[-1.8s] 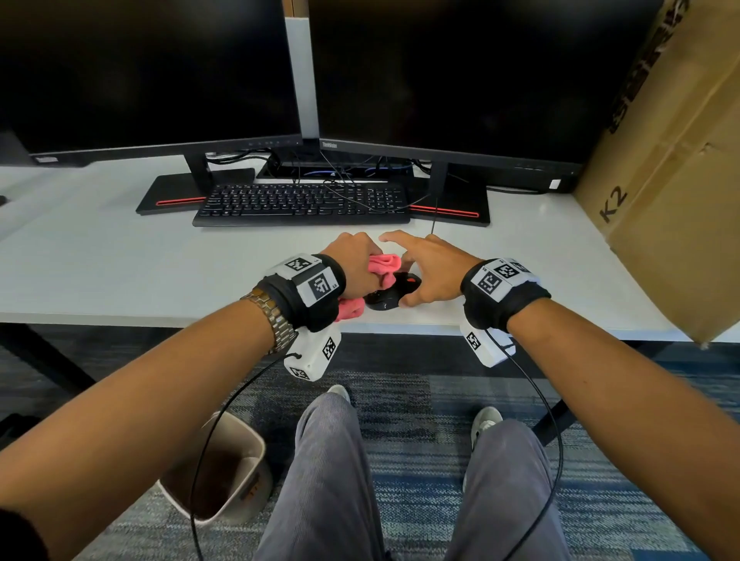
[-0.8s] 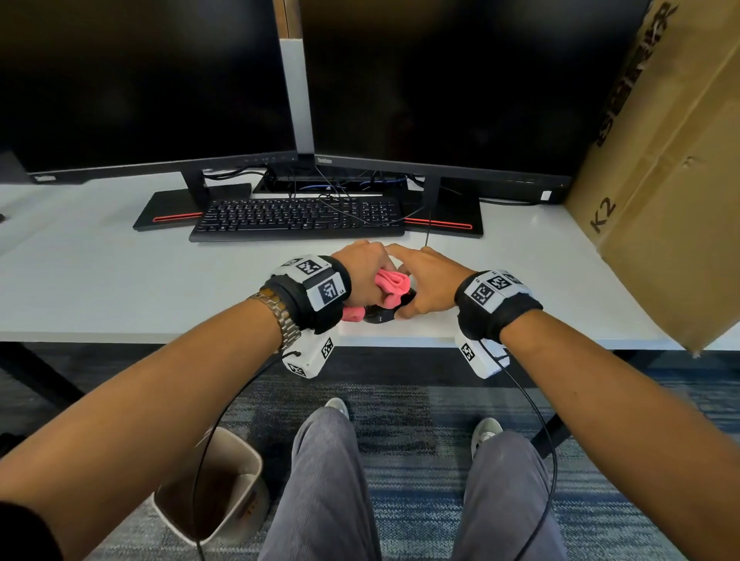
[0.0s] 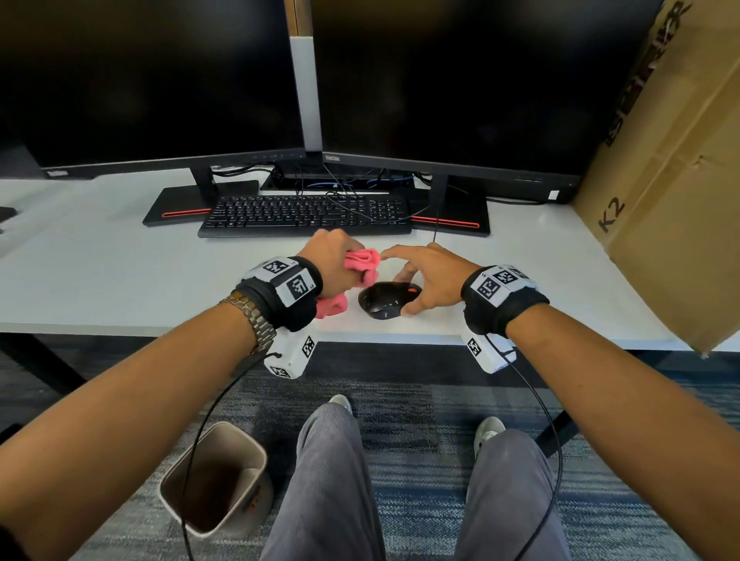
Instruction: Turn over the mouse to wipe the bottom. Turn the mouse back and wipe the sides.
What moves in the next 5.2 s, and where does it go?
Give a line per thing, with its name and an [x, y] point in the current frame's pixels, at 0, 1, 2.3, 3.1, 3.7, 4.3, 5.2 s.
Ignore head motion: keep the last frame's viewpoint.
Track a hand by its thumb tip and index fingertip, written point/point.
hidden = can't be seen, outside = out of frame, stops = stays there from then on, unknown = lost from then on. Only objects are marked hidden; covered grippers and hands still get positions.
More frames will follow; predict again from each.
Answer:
pink cloth: [357, 270] [349, 288] [369, 293] [354, 288] [383, 284] [388, 291] [445, 296]
left hand: [367, 271]/[351, 275] [362, 283]/[342, 283] [382, 295]/[367, 293] [359, 249]/[368, 255] [344, 237]/[379, 254] [384, 287]/[382, 270] [365, 296]/[373, 269]
right hand: [403, 311]/[383, 256] [404, 312]/[387, 258] [404, 311]/[390, 258] [387, 278]/[389, 260] [391, 269]/[400, 276] [396, 261]/[389, 276] [434, 297]/[445, 289]

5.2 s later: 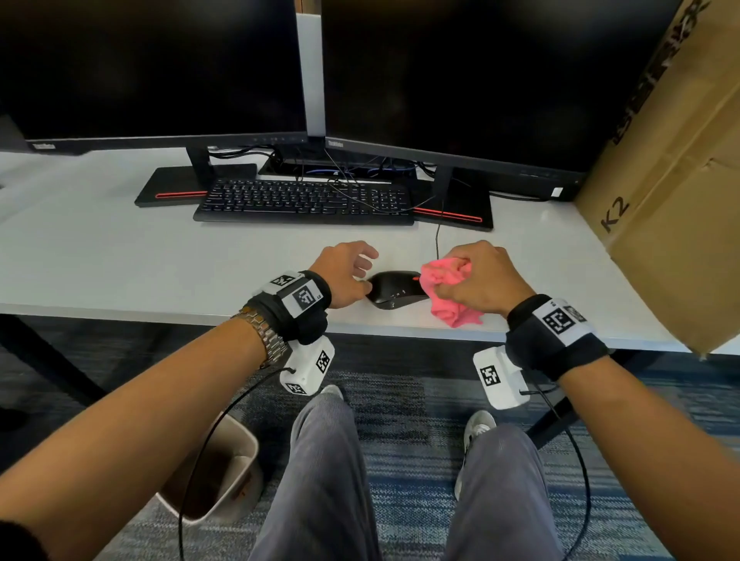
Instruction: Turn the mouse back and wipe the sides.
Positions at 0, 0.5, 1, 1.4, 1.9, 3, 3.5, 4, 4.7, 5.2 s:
black wired mouse: [395, 289] [399, 299] [399, 305] [401, 301] [402, 300] [398, 304] [395, 294] [400, 301] [399, 294] [402, 287]
pink cloth: [449, 290] [431, 278] [414, 283] [440, 290] [446, 286] [416, 293] [428, 304] [412, 291] [434, 302] [455, 304]
left hand: [367, 287]/[376, 260] [397, 334]/[398, 253] [401, 333]/[407, 253] [403, 331]/[406, 256] [405, 330]/[405, 258] [407, 327]/[406, 264] [407, 327]/[405, 258] [406, 324]/[405, 262] [407, 325]/[406, 265] [408, 317]/[400, 263]
right hand: [438, 290]/[448, 283] [439, 281]/[430, 289] [428, 291]/[404, 288] [441, 288]/[451, 298] [436, 281]/[440, 286] [428, 289]/[425, 300] [441, 312]/[424, 306] [439, 303]/[419, 309] [438, 303]/[432, 307] [442, 288]/[459, 292]

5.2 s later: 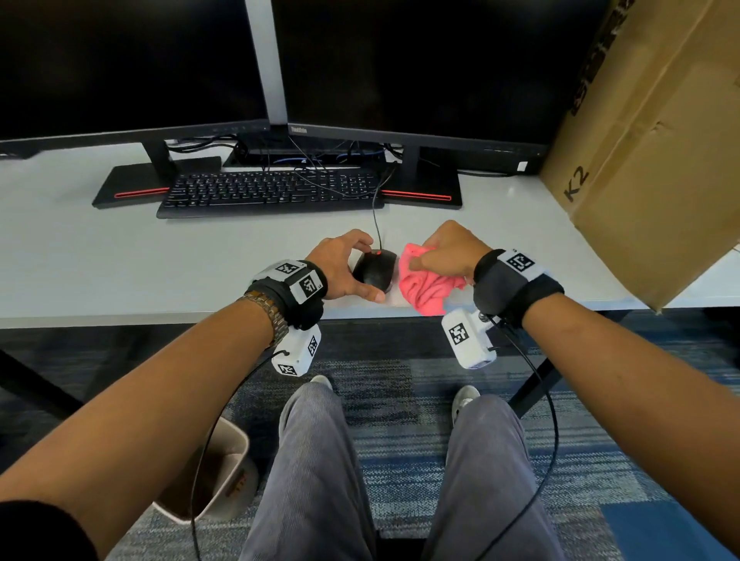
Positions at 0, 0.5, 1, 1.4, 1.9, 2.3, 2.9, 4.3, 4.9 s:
pink cloth: [427, 281] [425, 294] [422, 289] [423, 289] [414, 293] [401, 293] [401, 268] [398, 249] [399, 276]
left hand: [382, 298]/[371, 245] [383, 298]/[372, 246] [383, 298]/[372, 247] [378, 303]/[369, 251] [368, 304]/[367, 254] [371, 301]/[368, 258] [349, 286]/[340, 269] [320, 281]/[358, 215] [328, 275]/[366, 213]
right hand: [413, 267]/[430, 269] [408, 286]/[416, 289] [405, 282]/[413, 283] [405, 284]/[412, 283] [396, 286]/[405, 285] [384, 291]/[382, 285] [380, 258]/[383, 258] [380, 243]/[398, 245] [386, 267]/[403, 273]

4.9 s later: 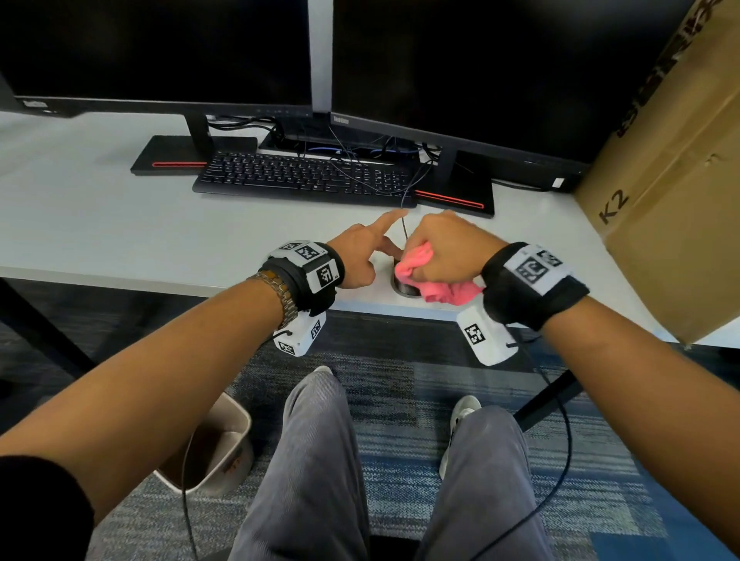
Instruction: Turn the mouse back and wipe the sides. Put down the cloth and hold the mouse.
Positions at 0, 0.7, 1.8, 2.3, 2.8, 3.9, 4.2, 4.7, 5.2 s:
pink cloth: [431, 278] [426, 269] [445, 286] [440, 305] [447, 269] [443, 273] [436, 263] [429, 234] [315, 192]
left hand: [359, 267]/[404, 211] [416, 299]/[419, 213] [404, 300]/[417, 221] [391, 295]/[407, 224] [396, 303]/[391, 274] [393, 269]/[398, 271] [417, 271]/[407, 246] [401, 236]/[407, 215] [291, 194]/[295, 198]
right hand: [419, 267]/[435, 275] [431, 275]/[432, 284] [433, 281]/[437, 279] [433, 300]/[446, 307] [425, 262]/[433, 268] [422, 265]/[426, 269] [424, 272]/[420, 232] [415, 243]/[425, 188] [414, 166]/[408, 166]

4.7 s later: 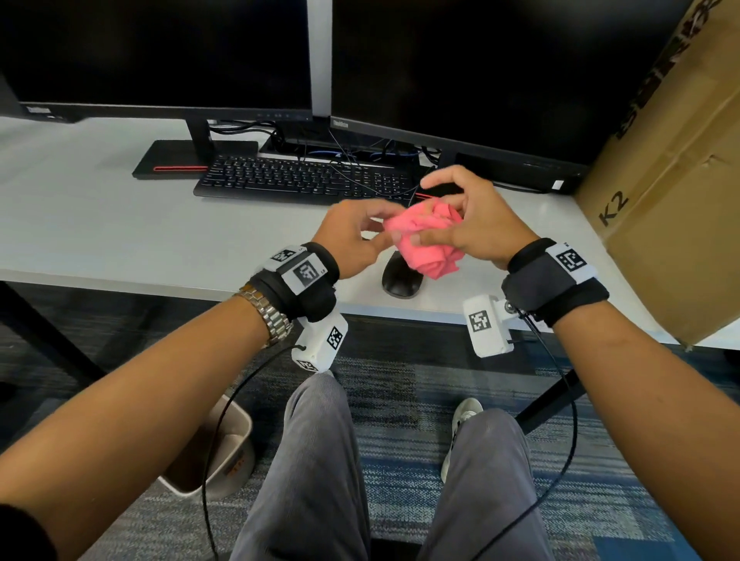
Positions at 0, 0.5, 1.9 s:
pink cloth: [428, 236] [315, 195] [250, 246]
left hand: [400, 238]/[406, 218] [290, 197]/[295, 202] [258, 268]/[257, 269]
right hand: [413, 246]/[423, 190] [413, 169]/[406, 168] [466, 190]/[450, 194]

